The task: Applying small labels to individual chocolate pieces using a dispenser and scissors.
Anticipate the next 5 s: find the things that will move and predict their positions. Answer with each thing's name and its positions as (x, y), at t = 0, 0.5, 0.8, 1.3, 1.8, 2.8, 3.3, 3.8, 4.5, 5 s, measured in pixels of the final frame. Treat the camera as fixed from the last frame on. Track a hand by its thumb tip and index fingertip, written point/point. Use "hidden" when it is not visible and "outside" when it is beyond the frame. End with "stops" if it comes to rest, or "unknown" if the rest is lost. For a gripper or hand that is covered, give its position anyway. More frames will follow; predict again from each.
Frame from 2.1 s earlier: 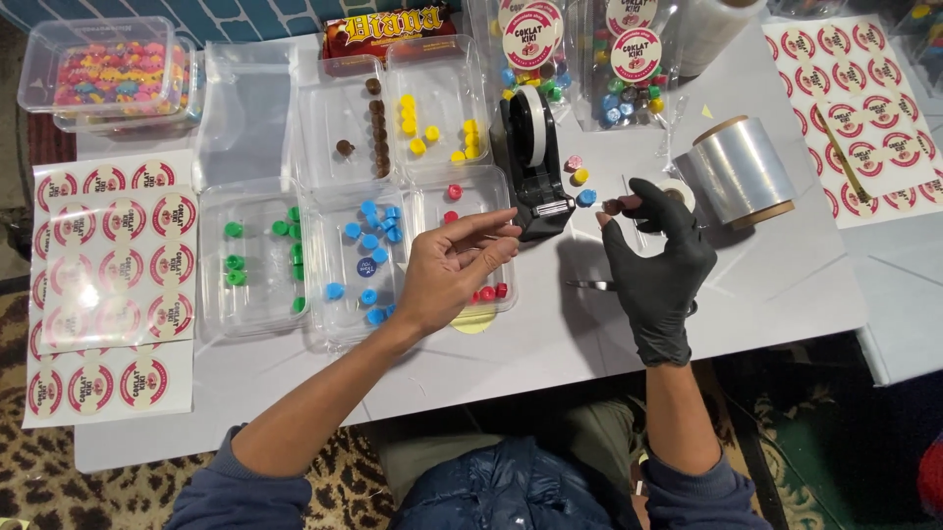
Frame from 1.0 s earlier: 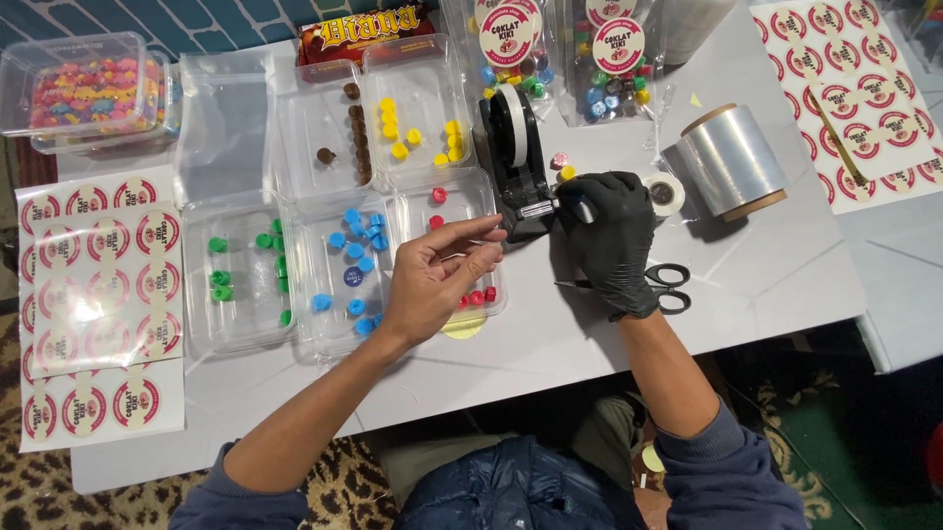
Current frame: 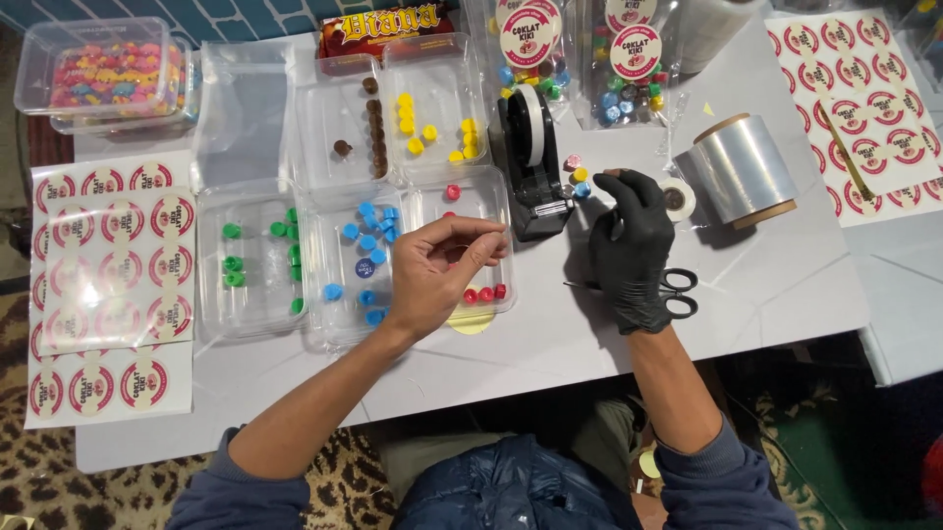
left hand: (498, 240)/(504, 227) (429, 196)/(435, 196) (404, 187)/(407, 191) (407, 186)/(409, 188) (440, 204)/(435, 204) (582, 349)/(596, 332) (649, 288)/(637, 235) (654, 225)/(651, 195) (650, 222)/(634, 193) (647, 229)/(648, 182)
right hand: (614, 216)/(598, 182) (615, 207)/(596, 182) (612, 207)/(592, 182) (614, 203)/(595, 177) (608, 194)/(597, 174) (649, 261)/(657, 233) (662, 260)/(664, 225) (670, 261)/(672, 227) (653, 268)/(655, 235) (678, 312)/(660, 298)

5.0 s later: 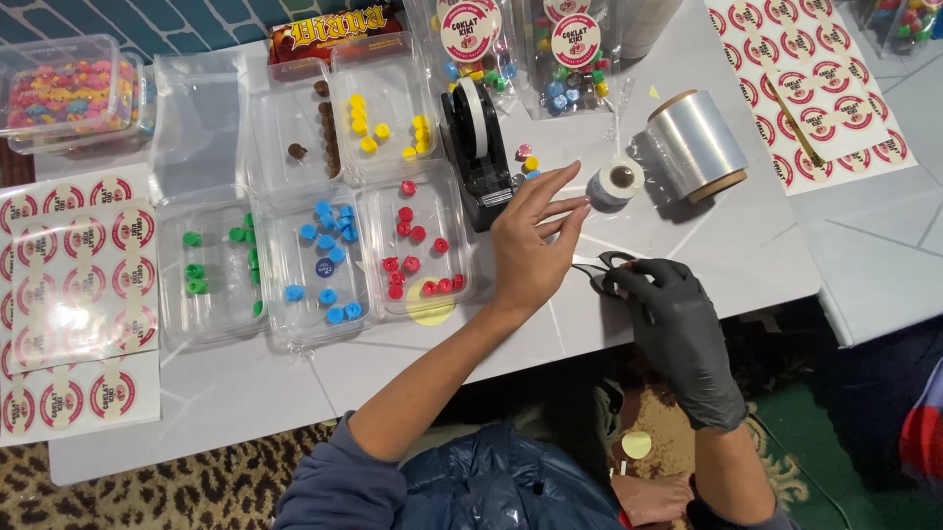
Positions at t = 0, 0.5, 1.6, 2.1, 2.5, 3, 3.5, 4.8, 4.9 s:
black-handled scissors: (601, 274) (599, 266) (567, 255) (563, 258) (562, 256) (559, 257) (558, 257) (557, 223) (557, 223)
left hand: (582, 209)/(577, 163) (549, 200)/(541, 152) (525, 221)/(517, 152) (525, 220)/(515, 151) (525, 221)/(510, 148) stops
right hand: (628, 290)/(610, 277) (631, 296)/(606, 257) (576, 285)/(548, 263) (569, 285)/(549, 265) (559, 290)/(546, 264) (555, 295)/(547, 269) (555, 299)/(550, 274) (551, 250)/(545, 223) (554, 249)/(545, 225)

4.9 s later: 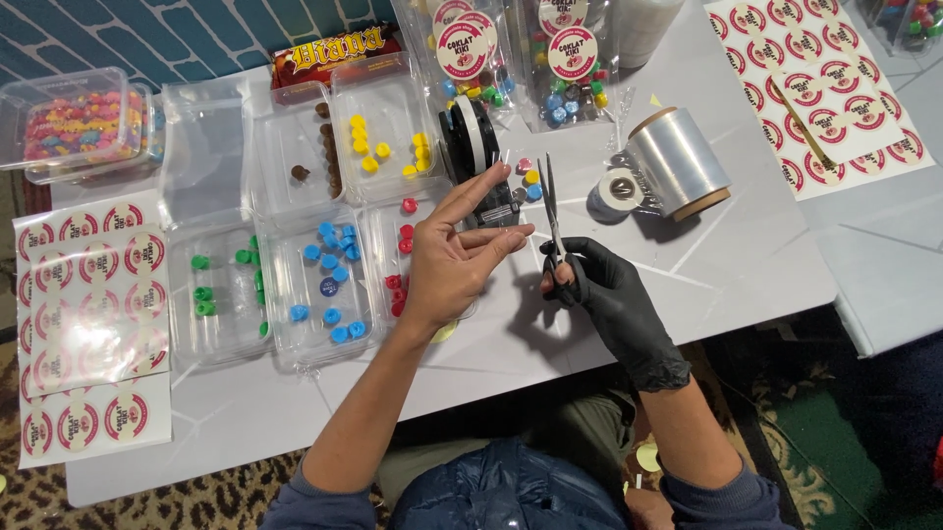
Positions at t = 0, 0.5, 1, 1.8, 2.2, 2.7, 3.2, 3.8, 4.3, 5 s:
black-handled scissors: (557, 240) (554, 238) (552, 238) (591, 234) (513, 202) (466, 203) (467, 196) (544, 267) (519, 274) (518, 273)
piece of clear film: hidden hidden hidden (512, 272) (458, 299) (453, 311) (462, 294) (435, 277) stops
left hand: (521, 236)/(501, 166) (520, 238)/(498, 166) (518, 239)/(498, 167) (458, 316)/(457, 237) (427, 350)/(432, 280) (440, 372)/(439, 287) (457, 323)/(458, 267) (428, 303)/(429, 244) (430, 310)/(427, 245) (431, 315)/(428, 246)
right hand: (554, 267)/(545, 242) (550, 265)/(542, 239) (547, 264)/(542, 240) (560, 280)/(572, 244) (466, 261)/(493, 208) (432, 278)/(454, 219) (437, 256)/(458, 202) (572, 322)/(558, 279) (552, 324)/(548, 279) (549, 321)/(543, 279)

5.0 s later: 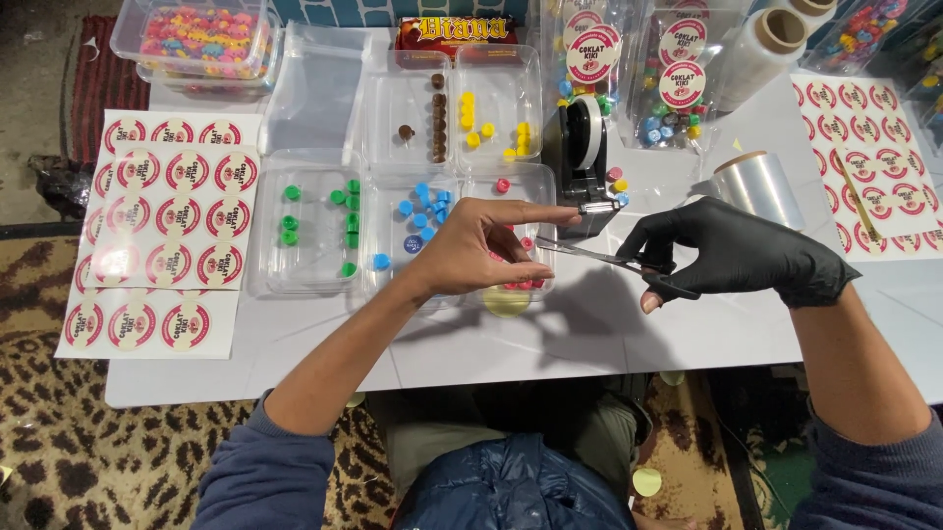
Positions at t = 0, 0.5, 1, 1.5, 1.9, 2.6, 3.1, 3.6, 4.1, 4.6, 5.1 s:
black-handled scissors: (619, 262) (619, 262) (619, 262) (620, 261) (625, 274) (605, 264) (598, 262) (609, 267) (669, 289) (641, 287) (672, 273)
right hand: (643, 310)/(641, 272) (644, 309)/(644, 272) (645, 307)/(643, 272) (649, 303)/(641, 271) (655, 322)/(637, 282) (629, 308)/(611, 271) (622, 305)/(621, 276) (638, 310)/(621, 273) (685, 326)/(687, 289) (657, 317)/(676, 299) (674, 294)/(693, 293)

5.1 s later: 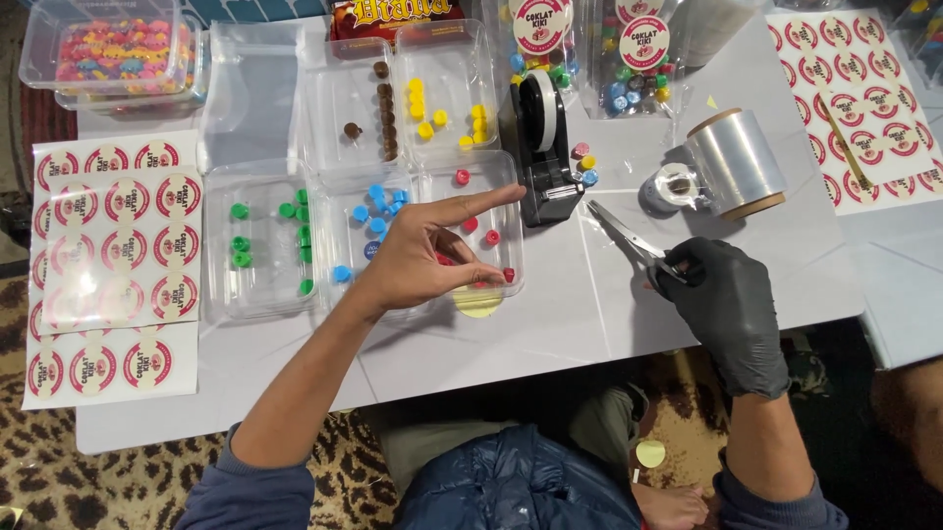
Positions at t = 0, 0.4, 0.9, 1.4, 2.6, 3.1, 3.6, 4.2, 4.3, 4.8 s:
black-handled scissors: (648, 255) (639, 255) (628, 292) stops
piece of clear film: (514, 231) (514, 234) (530, 255) (540, 245) (527, 247) (558, 245) (560, 242) (548, 242) (547, 241) (532, 251)
left hand: (504, 280)/(515, 195) (503, 284)/(515, 196) (513, 299)/(533, 213) (503, 294)/(517, 191) (490, 268)/(492, 174) (535, 269)/(545, 187) (542, 270)/(541, 191) (514, 235)/(523, 190) (510, 229)/(519, 187) (511, 230)/(501, 174)
right hand: (654, 275)/(673, 272) (652, 276)/(655, 262) (534, 235)/(565, 178) (575, 256)/(588, 222) (550, 259)/(570, 211) (578, 243)/(581, 189) (574, 226)/(574, 183) (557, 237)/(559, 187) (551, 235)/(560, 188) (525, 241)/(542, 202)

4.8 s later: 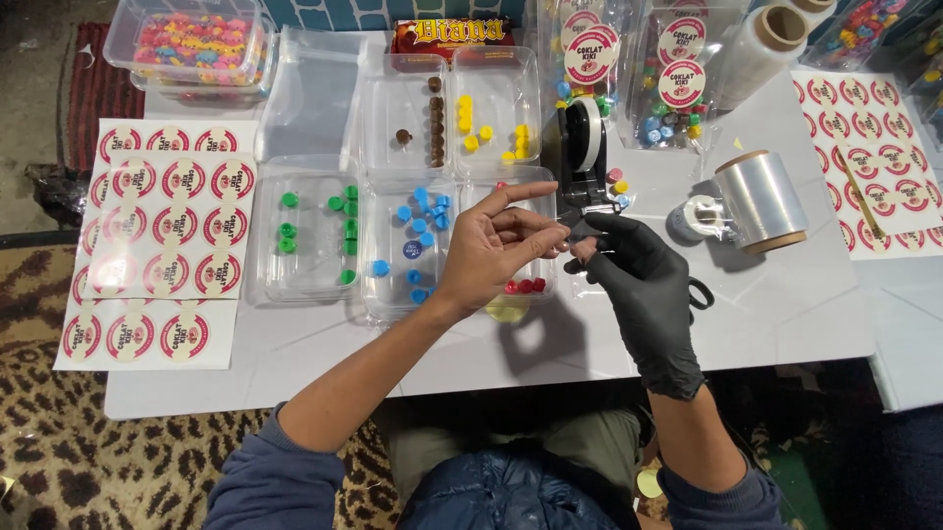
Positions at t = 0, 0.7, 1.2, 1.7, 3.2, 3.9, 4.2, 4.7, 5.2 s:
piece of clear film: (576, 258) (574, 256) (573, 249) (567, 239) (567, 235) (569, 231) (570, 253) (595, 268) (602, 227)
left hand: (561, 235)/(554, 184) (563, 254)/(555, 178) (562, 250)/(553, 224) (558, 249)/(562, 226) (552, 256)/(560, 221) (561, 255)/(563, 212) (562, 264)/(569, 209) (580, 282)/(593, 262) (589, 244)/(595, 211)
right hand: (571, 248)/(588, 214) (571, 232)/(585, 195) (571, 225)/(588, 196) (579, 226)/(600, 199) (587, 226)/(585, 198) (587, 215)/(596, 185) (572, 235)/(591, 195) (588, 244)/(605, 211) (600, 189)/(595, 161)

